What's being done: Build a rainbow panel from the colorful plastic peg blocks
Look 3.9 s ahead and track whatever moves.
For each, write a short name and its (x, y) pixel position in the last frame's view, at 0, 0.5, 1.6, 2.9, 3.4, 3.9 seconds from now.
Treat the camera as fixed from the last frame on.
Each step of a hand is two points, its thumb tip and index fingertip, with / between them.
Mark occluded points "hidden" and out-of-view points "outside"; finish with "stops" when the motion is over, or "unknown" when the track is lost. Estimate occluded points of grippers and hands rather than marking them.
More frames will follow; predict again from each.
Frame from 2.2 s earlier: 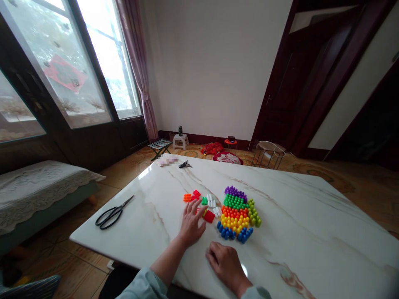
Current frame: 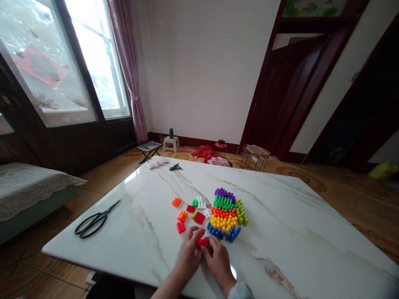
red peg block: (204, 243) (210, 242) (210, 239) (220, 237) (245, 238) (242, 236)
red peg block: (199, 243) (193, 232) (194, 231) (201, 230) (203, 231) (205, 233)
left hand: (196, 250)/(205, 232) (197, 233)/(196, 227) (194, 229)/(195, 221) (204, 231)/(203, 228) (205, 231)/(205, 230) (209, 236)/(210, 233)
right hand: (204, 244)/(202, 245) (210, 243)/(208, 245) (211, 241)/(209, 243) (222, 239)/(223, 237) (243, 235)/(245, 238) (225, 244)/(225, 233)

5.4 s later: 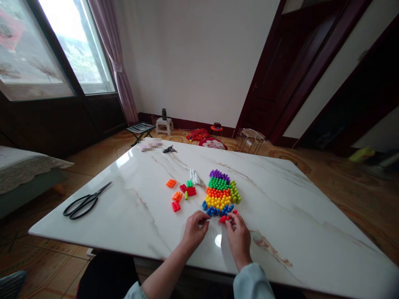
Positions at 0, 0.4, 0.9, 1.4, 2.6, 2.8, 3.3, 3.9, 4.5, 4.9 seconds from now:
red peg block: (235, 213) (237, 215) (236, 217) (230, 220) (226, 220) stops
orange peg block: (171, 183) (171, 183) (171, 183) (171, 183) (171, 183) (171, 185) (185, 185) (204, 191) stops
left hand: (206, 223)/(211, 221) (206, 225)/(212, 223) (206, 224)/(212, 223) (206, 224)/(212, 222) (166, 189)/(174, 177) (169, 188)/(176, 182) (182, 179)/(185, 178) (199, 190)/(207, 193) (199, 194)/(206, 186) (198, 194)/(203, 185)
right hand: (229, 220)/(228, 215) (235, 216)/(235, 212) (236, 217)/(237, 210) (226, 221)/(231, 214) (193, 224)/(190, 227) stops

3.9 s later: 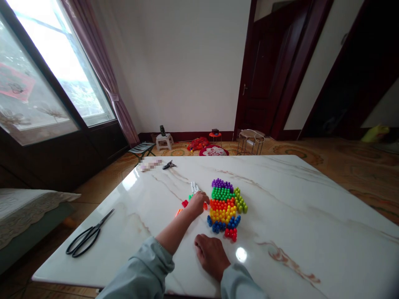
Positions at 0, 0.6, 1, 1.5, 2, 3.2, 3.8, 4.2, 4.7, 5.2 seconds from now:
orange peg block: (179, 213) (179, 213) (179, 213) (183, 214) (192, 222) (196, 208) (194, 213) (199, 205) (205, 206) (205, 204)
left hand: (202, 205)/(210, 206) (202, 208)/(208, 199) (200, 209)/(205, 198) (183, 219)/(183, 208) (185, 224)/(188, 216) (195, 209)/(193, 207) (195, 220)/(196, 206) (201, 210)/(197, 204) (203, 212)/(204, 205) (201, 212)/(204, 204)
right hand: (201, 248)/(198, 247) (201, 248)/(197, 247) (200, 246)/(197, 246) (199, 246)/(196, 248) (199, 240)/(200, 221) (202, 240)/(197, 242) stops

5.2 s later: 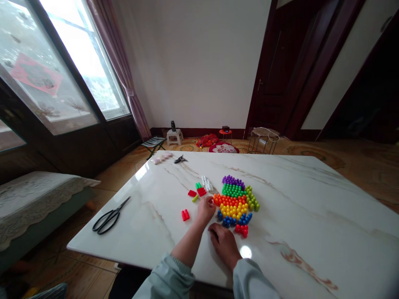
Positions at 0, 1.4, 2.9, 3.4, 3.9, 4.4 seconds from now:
white peg block: (209, 186) (210, 198) (208, 228) (215, 240) (242, 246) (230, 236)
white peg block: (206, 183) hidden (199, 216) (203, 216) (219, 243) (223, 234)
white peg block: (204, 179) hidden (186, 215) stops
left hand: (211, 206)/(214, 199) (206, 206)/(210, 206) (198, 213)/(198, 209) (206, 215)/(203, 210) (221, 247)/(230, 243) (220, 241)/(229, 237)
right hand: (212, 231)/(208, 233) (212, 232)/(208, 234) (212, 232)/(205, 223) (217, 243)/(213, 241) (244, 245)/(240, 243) (231, 239)/(227, 236)

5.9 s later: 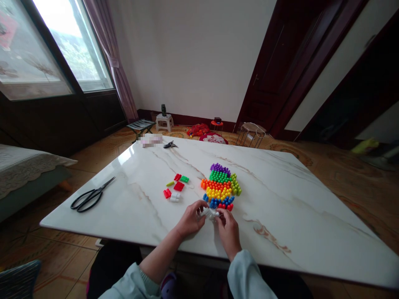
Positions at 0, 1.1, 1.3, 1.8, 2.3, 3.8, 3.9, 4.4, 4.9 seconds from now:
white peg block: (214, 214) (214, 214) (215, 214) (215, 212) (215, 211) (246, 198) (241, 197) stops
white peg block: (206, 212) (206, 210) (205, 212) (207, 210) (207, 209) (239, 196) stops
white peg block: (175, 197) (175, 197) (175, 197) (175, 197) (175, 197) (175, 197) (175, 197) (189, 207) (205, 218)
left hand: (202, 218)/(208, 210) (200, 213)/(208, 208) (202, 215)/(210, 211) (204, 213)/(209, 208) (203, 212)/(208, 207) (206, 216)/(210, 216) (205, 213)/(209, 213) (187, 204)/(192, 196) (206, 213)/(210, 211)
right hand: (219, 216)/(217, 211) (219, 216)/(218, 211) (219, 216)/(218, 210) (220, 214)/(219, 210) (219, 214)/(218, 210) (243, 200)/(246, 194) (246, 201)/(248, 197) (207, 222)/(206, 216) (209, 224)/(208, 214)

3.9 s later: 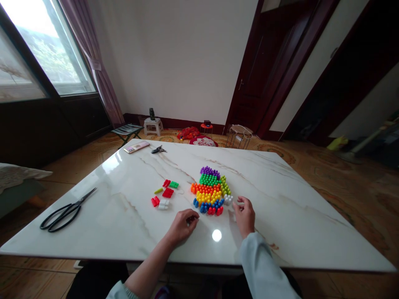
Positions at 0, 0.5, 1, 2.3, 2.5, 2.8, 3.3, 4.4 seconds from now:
white peg block: (164, 204) (179, 213) (195, 224) (230, 208) (231, 208) stops
red peg block: (168, 193) (168, 193) (168, 193) (168, 193) (168, 193) (168, 193) (168, 193) (179, 200)
left hand: (195, 219)/(199, 218) (176, 211)/(182, 201) (196, 219)/(200, 215) (199, 219)/(202, 220) (199, 218)/(202, 220) (200, 219)/(202, 221) (198, 220)/(202, 221) (178, 205)/(178, 201)
right hand: (235, 203)/(237, 199) (197, 228)/(196, 222) (199, 230)/(198, 219) (227, 211)/(233, 207) (226, 210)/(234, 204) (230, 211)/(232, 206) (228, 209)/(231, 206) (193, 222)/(189, 225)

